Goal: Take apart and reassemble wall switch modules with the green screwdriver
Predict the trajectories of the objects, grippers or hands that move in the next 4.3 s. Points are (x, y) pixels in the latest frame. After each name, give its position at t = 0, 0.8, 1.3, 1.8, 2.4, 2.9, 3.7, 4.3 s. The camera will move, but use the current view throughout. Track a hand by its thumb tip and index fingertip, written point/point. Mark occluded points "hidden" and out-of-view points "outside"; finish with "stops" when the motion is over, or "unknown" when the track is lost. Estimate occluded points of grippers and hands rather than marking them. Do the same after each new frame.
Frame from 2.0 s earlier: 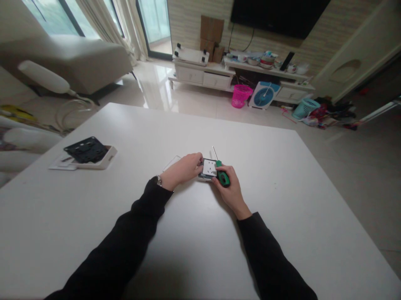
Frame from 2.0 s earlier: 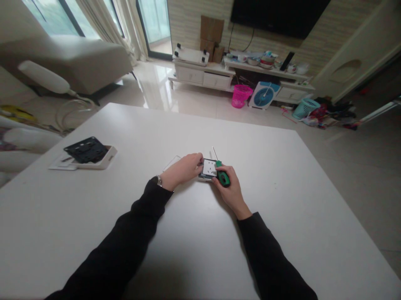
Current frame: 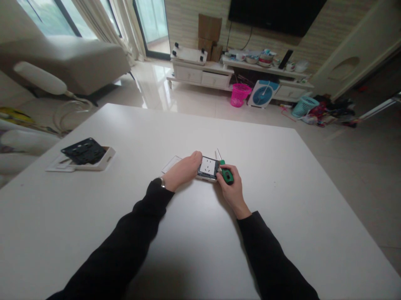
left hand: (195, 163)/(199, 164) (195, 163)/(200, 164) (192, 163)/(198, 163) (194, 164)/(201, 165) (201, 164)/(203, 165) (201, 160)/(201, 161) (200, 164)/(202, 166) (203, 165)/(202, 165)
right hand: (219, 174)/(220, 169) (219, 174)/(220, 169) (218, 174)/(219, 169) (219, 174)/(220, 169) (213, 178)/(211, 173) stops

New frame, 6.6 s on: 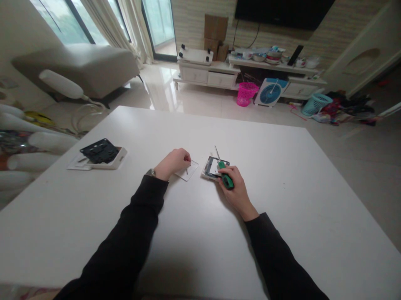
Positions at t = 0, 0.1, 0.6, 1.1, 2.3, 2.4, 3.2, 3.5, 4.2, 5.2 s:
green screwdriver: (224, 173) (224, 173) (233, 170) (233, 171) (234, 171) (234, 171) (236, 169) (235, 170) (237, 169) (247, 173)
black socket module with white face: (214, 167) (214, 168) (218, 169) (218, 170) (215, 163) (215, 163) (210, 154) (213, 163) (218, 163) (198, 171)
white mounting box: (210, 178) (210, 178) (219, 180) (219, 179) (215, 177) (215, 177) (214, 174) (214, 174) (220, 172) (206, 186)
white switch cover plate: (187, 171) (187, 171) (187, 171) (187, 171) (187, 171) (187, 171) (187, 171) (187, 171) (187, 171) (162, 191)
left hand: (187, 163)/(189, 165) (187, 164)/(188, 166) (220, 182)/(223, 163) (219, 174)/(226, 167) (213, 156)/(213, 157) (213, 155)/(213, 157) (207, 147)/(207, 148) (213, 156)/(213, 158) (224, 175)/(223, 159) (199, 182)/(187, 161)
right hand: (219, 178)/(217, 173) (219, 178)/(217, 173) (227, 173)/(228, 168) (226, 173)/(228, 169) (227, 173)/(229, 169) (228, 173)/(229, 169) (229, 172)/(232, 168) stops

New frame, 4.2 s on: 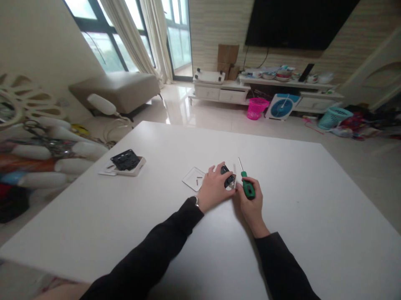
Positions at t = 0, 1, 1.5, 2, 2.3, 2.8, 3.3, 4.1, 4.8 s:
green screwdriver: (246, 183) (253, 186) (254, 188) (252, 189) (251, 188) (206, 204) (171, 196) (170, 194) (171, 202)
black socket module with white face: (227, 176) (207, 181) (159, 186) (119, 186) (110, 186) (105, 188) stops
white mounting box: (230, 186) (213, 194) (166, 197) (126, 197) (117, 197) (99, 205) stops
white switch cover plate: (194, 178) (178, 199) (116, 223) (68, 239) (68, 234) (68, 226) stops
black switch module: (125, 160) (125, 160) (125, 160) (125, 160) (125, 160) (125, 160) (125, 160) (125, 160) (147, 157)
white mounting box: (133, 169) (133, 169) (133, 169) (133, 169) (133, 169) (133, 169) (133, 169) (133, 169) (151, 166)
left hand: (233, 189)/(232, 172) (209, 194)/(199, 173) (163, 197)/(147, 183) (129, 194)/(104, 190) (122, 195)/(93, 190) (192, 196)/(193, 194) (186, 190)/(184, 193) (175, 196)/(172, 189) unknown
right hand: (239, 184)/(242, 180) (241, 184)/(243, 179) (241, 185)/(243, 180) (239, 186)/(241, 180) (238, 187)/(240, 180) (205, 209)/(205, 197) (201, 216)/(198, 206) (204, 212)/(201, 210) (204, 211)/(202, 213)

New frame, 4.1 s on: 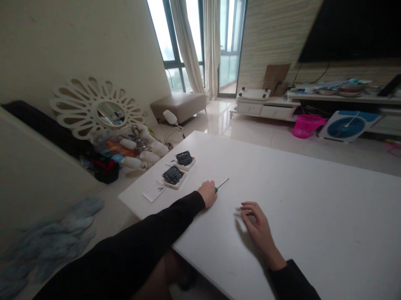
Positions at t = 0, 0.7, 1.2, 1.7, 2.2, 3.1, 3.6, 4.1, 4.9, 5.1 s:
black switch module: (184, 157) (199, 158) (210, 158) (253, 183) (259, 195) (260, 199) stops
white mounting box: (187, 165) (200, 166) (211, 166) (249, 195) (252, 203) (255, 207) stops
white switch cover frame: (172, 163) (172, 163) (172, 163) (172, 163) (172, 163) (175, 161) (177, 160) (176, 160) (180, 160) (185, 161)
right hand: (243, 212)/(240, 210) (243, 212)/(241, 212) (244, 211)/(242, 212) (261, 202)/(264, 196) (263, 204)/(267, 199) (271, 203)/(276, 201) (273, 202)/(277, 201) (273, 202)/(277, 201) (270, 202)/(273, 201) (270, 202)/(272, 202)

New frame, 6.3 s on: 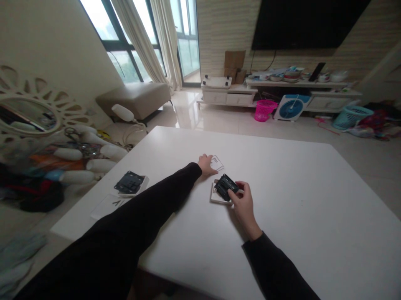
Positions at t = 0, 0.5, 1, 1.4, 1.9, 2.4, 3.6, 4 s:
black switch module: (227, 187) (227, 189) (230, 191) (238, 187) (252, 177) (248, 176) (229, 182) (230, 183)
white mounting box: (219, 196) (219, 196) (219, 196) (219, 196) (227, 195) stops
white switch cover frame: (216, 163) (211, 174) (215, 176) (216, 179) (216, 175) (216, 175) (216, 175) hidden
left hand: (218, 174)/(212, 159) (214, 182)/(207, 165) (218, 185)/(214, 167) (217, 179)/(214, 168) (220, 188)/(224, 185) (223, 183)/(225, 180) (227, 185)/(226, 170) (228, 186)/(224, 167)
right hand: (230, 190)/(235, 184) (230, 190)/(233, 185) (228, 191)/(234, 189) (236, 186)/(245, 185) (251, 180)/(257, 179) (245, 183)/(249, 179) (231, 193)/(236, 184) (232, 193)/(237, 184)

